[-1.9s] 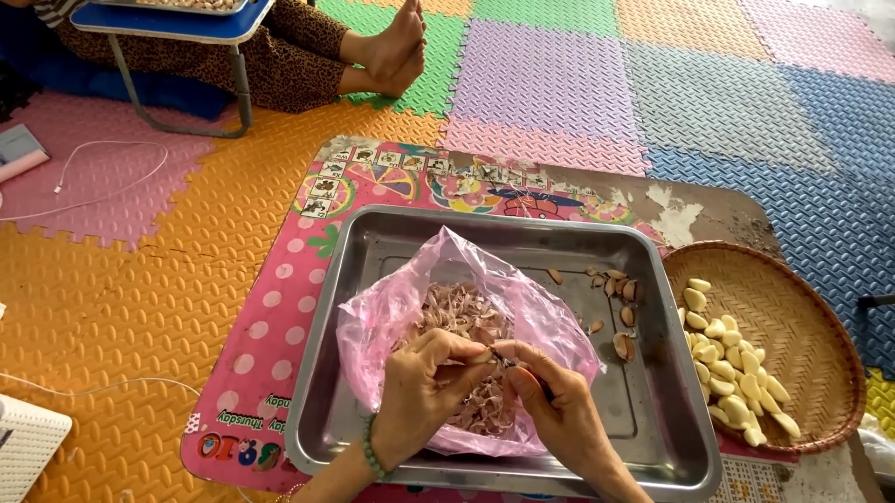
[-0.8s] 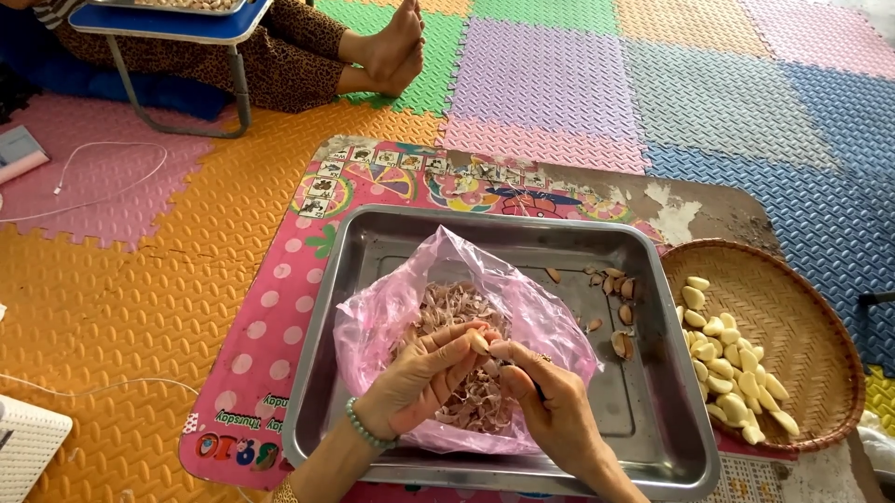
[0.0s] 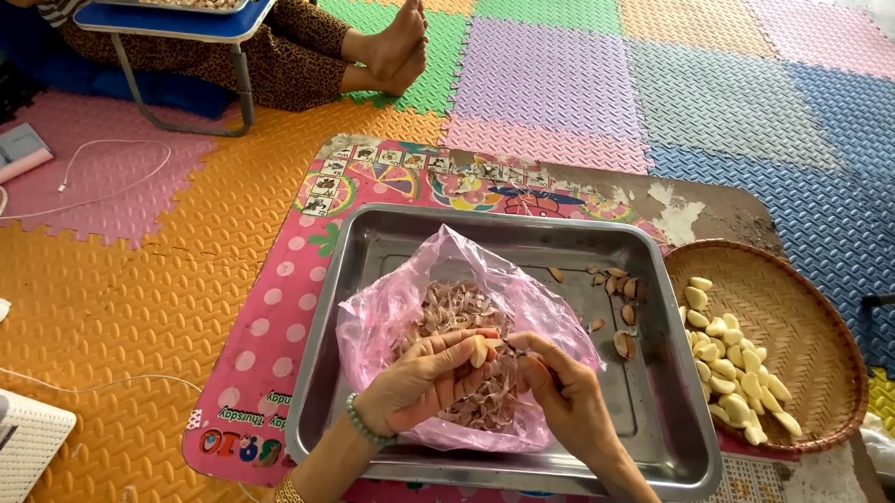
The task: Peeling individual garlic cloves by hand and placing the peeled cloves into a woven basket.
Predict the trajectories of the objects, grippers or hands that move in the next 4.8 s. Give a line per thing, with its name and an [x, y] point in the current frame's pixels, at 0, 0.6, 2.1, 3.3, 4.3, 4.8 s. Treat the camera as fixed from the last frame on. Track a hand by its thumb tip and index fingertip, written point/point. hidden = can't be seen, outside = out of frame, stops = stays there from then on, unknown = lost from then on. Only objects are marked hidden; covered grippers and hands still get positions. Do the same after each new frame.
left hand: [466, 343]/[493, 331] [464, 343]/[485, 316] stops

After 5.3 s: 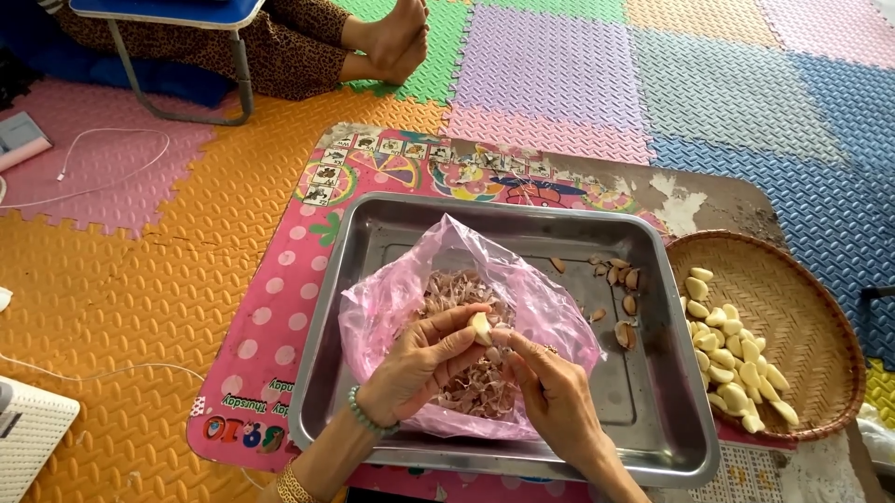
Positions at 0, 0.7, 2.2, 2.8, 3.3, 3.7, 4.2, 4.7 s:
small paring knife: [508, 352] [507, 350] [510, 351] [531, 338] [508, 353] stops
left hand: [468, 336]/[483, 306] [468, 338]/[484, 304] [469, 339]/[484, 311] [472, 341]/[491, 311] [487, 354]/[488, 322] [483, 352]/[493, 325] [474, 342]/[487, 318] [477, 344]/[487, 318]
right hand: [513, 368]/[500, 333] [513, 368]/[500, 332] [514, 368]/[504, 331] [534, 354]/[531, 319] [514, 364]/[500, 326] [520, 360]/[504, 331] [524, 362]/[509, 327] [519, 361]/[501, 328]

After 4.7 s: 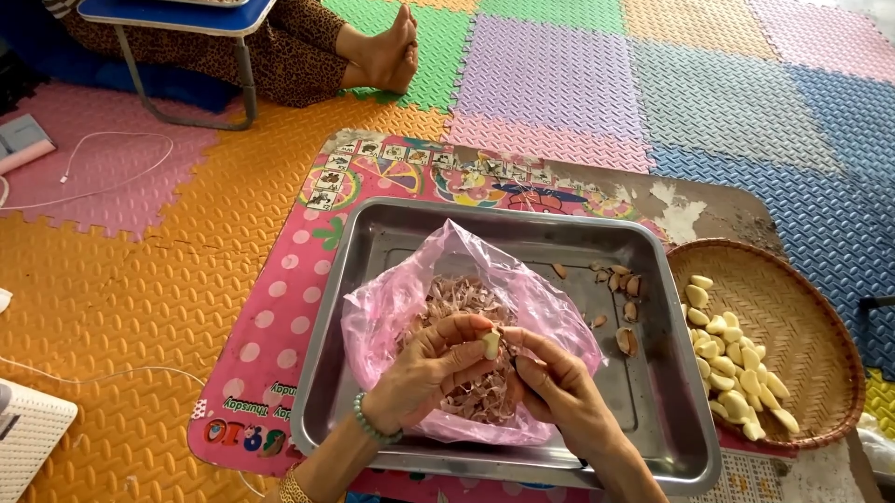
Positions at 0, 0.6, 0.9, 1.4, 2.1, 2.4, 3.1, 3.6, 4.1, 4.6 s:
garlic clove: [491, 344] [490, 341] [491, 337] [478, 324] [477, 328] [479, 329] [488, 331] [488, 341] [478, 334] [484, 336]
small paring knife: [512, 356] [508, 352] [509, 351] [507, 351] [504, 351] [504, 351] [521, 333] [519, 337] [521, 345] [508, 353]
right hand: [520, 366]/[502, 332] [516, 363]/[501, 330] [515, 362]/[500, 329] [510, 366]/[494, 333] [505, 369]/[492, 326] [505, 370]/[494, 326] [526, 347]/[515, 314] [525, 350]/[517, 317] [527, 356]/[517, 334] [516, 362]/[497, 330]

